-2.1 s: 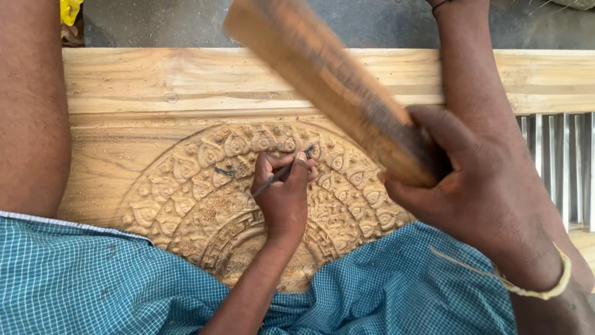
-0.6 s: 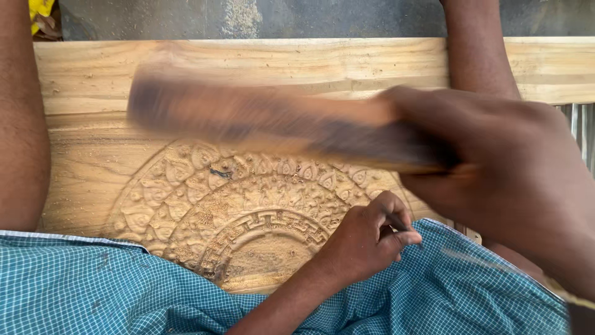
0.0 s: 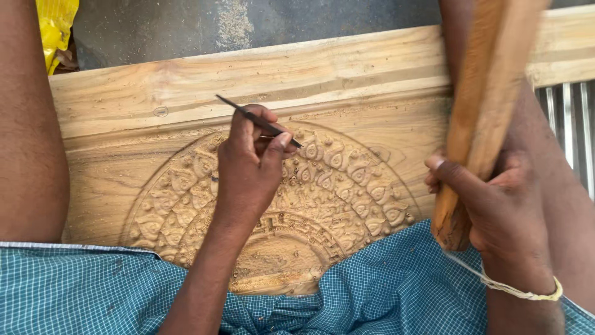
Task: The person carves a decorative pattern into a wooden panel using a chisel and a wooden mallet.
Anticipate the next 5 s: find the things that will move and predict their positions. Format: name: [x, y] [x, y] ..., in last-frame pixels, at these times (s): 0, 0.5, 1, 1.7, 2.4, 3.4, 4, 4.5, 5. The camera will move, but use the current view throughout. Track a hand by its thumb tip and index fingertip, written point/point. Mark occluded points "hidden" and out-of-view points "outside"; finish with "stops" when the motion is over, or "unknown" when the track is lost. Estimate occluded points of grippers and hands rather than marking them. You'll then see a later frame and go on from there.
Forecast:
thin black metal chisel: [259, 121] [290, 108] [294, 105] [312, 101] [153, 131] [210, 128] [222, 132] [213, 134] [213, 133]
long wooden mallet: [485, 107] [417, 74] [446, 15] [386, 64] [463, 121] [454, 120] [450, 123] [451, 133] [448, 133]
left hand: [282, 137]/[273, 121] [302, 128]/[296, 115] [306, 127]/[299, 110] [317, 125]/[323, 106] [186, 152]/[175, 143] [234, 141]/[226, 134] [243, 144]/[235, 134] [238, 146]/[229, 134] [236, 145]/[229, 132]
right hand: [434, 162]/[453, 143] [407, 164]/[428, 126] [430, 74]/[442, 57] [458, 127]/[467, 70] [428, 176]/[436, 150] [422, 169]/[431, 151] [419, 169]/[430, 147] stops

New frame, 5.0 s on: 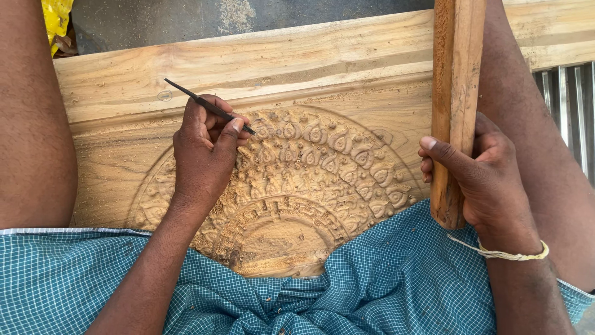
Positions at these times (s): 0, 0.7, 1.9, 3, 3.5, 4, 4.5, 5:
thin black metal chisel: [211, 107] [203, 100] [190, 98] [180, 99] [216, 93] [247, 85] [240, 78] [246, 76]
long wooden mallet: [455, 104] [453, 107] [465, 111] [462, 111] [460, 88] [430, 85] outside outside
left hand: [235, 120]/[228, 107] [227, 117]/[221, 98] [218, 113]/[208, 97] [213, 107]/[200, 97] [241, 100]/[227, 89] [258, 98]/[249, 81] [257, 96]/[247, 82] [260, 99]/[252, 84]
right hand: [421, 143]/[436, 120] [425, 141]/[442, 118] [442, 129]/[449, 114] [440, 132]/[449, 121] [435, 124]/[446, 113] [407, 133]/[419, 115] [319, 74]/[321, 5] [326, 24]/outside

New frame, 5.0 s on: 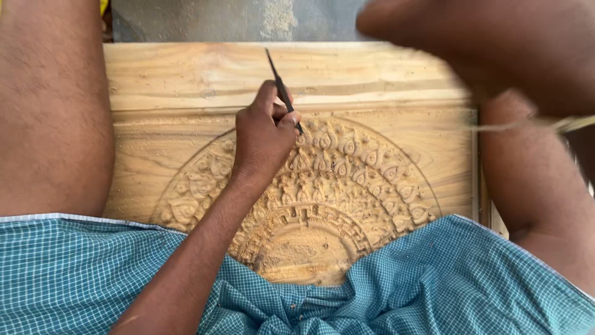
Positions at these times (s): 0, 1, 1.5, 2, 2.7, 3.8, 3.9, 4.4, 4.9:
thin black metal chisel: [284, 92] [309, 93] [324, 105] [321, 84] [329, 98] [309, 70] [307, 72] [293, 75] [283, 105]
long wooden mallet: [319, 26] [367, 34] [361, 70] [448, 101] [401, 95] [386, 23] [495, 22] outside [307, 78]
left hand: [295, 114]/[289, 100] [305, 114]/[310, 88] [309, 119]/[320, 104] [313, 100]/[323, 95] [311, 110]/[331, 92] [308, 96]/[306, 82] [306, 99]/[304, 83] [293, 97]/[295, 82] [287, 106]/[286, 99]
right hand: [379, 55]/[389, 33] [402, 80]/[420, 41] [401, 131]/[423, 67] [415, 158]/[449, 123] [432, 161]/[454, 136] [433, 83]/[446, 41] [436, 51]/[454, 35] [427, 78]/[434, 29] [387, 115]/[389, 57]

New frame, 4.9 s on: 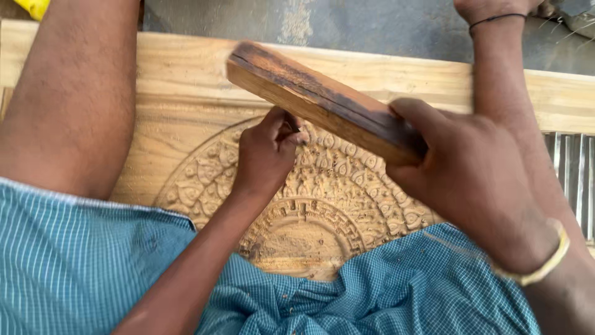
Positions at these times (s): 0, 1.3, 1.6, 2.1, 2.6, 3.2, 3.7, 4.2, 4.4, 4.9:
thin black metal chisel: [295, 125] [256, 117] [254, 119] [257, 106] [258, 100] [271, 96] [286, 98] [296, 103] [308, 102] [298, 72]
long wooden mallet: [327, 104] [345, 63] [227, 46] [223, 39] hidden hidden [429, 22] [340, 55] [361, 72] [443, 110]
left hand: [298, 126]/[298, 120] [271, 126]/[264, 115] [270, 127]/[263, 117] [271, 124]/[265, 112] [273, 121]/[268, 110] [281, 122]/[278, 111] [285, 126]/[288, 112] [290, 126]/[298, 111] [293, 126]/[303, 111] [298, 110]/[302, 101]
right hand: [401, 149]/[409, 96] [355, 163]/[391, 71] [318, 125]/[333, 14] [357, 102]/[353, 47] [345, 72]/[320, 36] [395, 62]/[388, 35] [385, 76]/[397, 52] [401, 103]/[408, 56] [417, 104]/[438, 64] [401, 161]/[431, 132]

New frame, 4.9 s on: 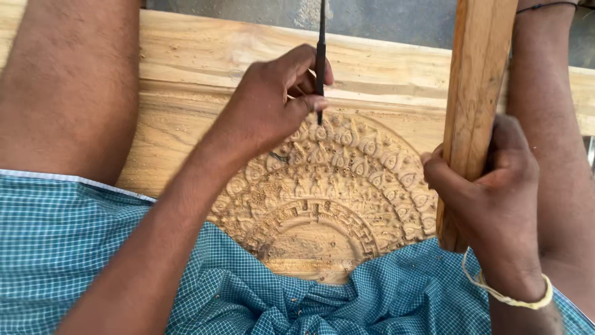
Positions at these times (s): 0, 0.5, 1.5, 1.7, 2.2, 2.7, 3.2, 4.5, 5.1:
thin black metal chisel: [321, 61] [325, 90] [316, 78] [315, 78] [304, 71] [282, 89] [241, 99] [270, 113] [279, 123]
long wooden mallet: [474, 107] [490, 96] [482, 34] [402, 48] [464, 37] [500, 19] [371, 62] [396, 87] [293, 81]
left hand: [318, 102]/[323, 92] [311, 104]/[320, 100] [307, 106]/[317, 85] [309, 102]/[316, 80] [291, 105]/[301, 82] [281, 109]/[281, 98] [265, 115]/[261, 110] [296, 133]/[286, 122] [294, 135]/[287, 129]
right hand: [426, 159]/[458, 130] [435, 169]/[462, 147] [448, 108]/[470, 87] [444, 115]/[461, 82] [429, 89]/[444, 54] [422, 45]/[444, 21] [418, 149]/[438, 108] [407, 185]/[443, 134] [395, 138]/[391, 80]

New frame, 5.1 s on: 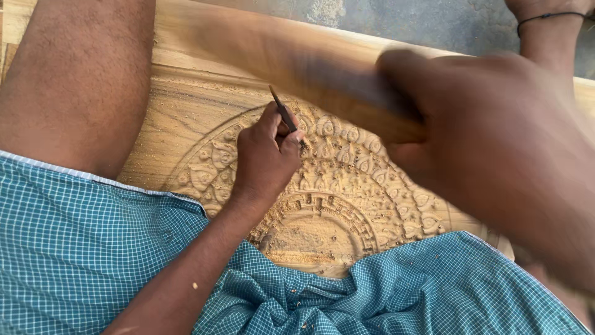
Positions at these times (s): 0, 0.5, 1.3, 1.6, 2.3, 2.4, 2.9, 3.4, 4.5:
thin black metal chisel: [286, 117] [301, 108] [328, 110] [326, 88] [334, 95] [338, 90] [343, 105] [339, 109] [326, 101]
long wooden mallet: [307, 74] [465, 35] [504, 84] [488, 112] [469, 113] [483, 123] [529, 125] [554, 221] [429, 62]
left hand: [301, 131]/[295, 124] [308, 133]/[305, 123] [319, 139]/[320, 125] [327, 127]/[325, 114] [327, 120]/[334, 108] [328, 116]/[338, 103] [329, 124]/[340, 112] [327, 126]/[334, 119] [320, 122]/[330, 105]
right hand: [407, 137]/[407, 78] [409, 109]/[441, 70] [438, 119]/[468, 79] [440, 157]/[481, 120] [439, 183]/[478, 152] [444, 184]/[482, 155] [465, 179]/[489, 177] [482, 163]/[501, 163] [463, 122]/[482, 101]

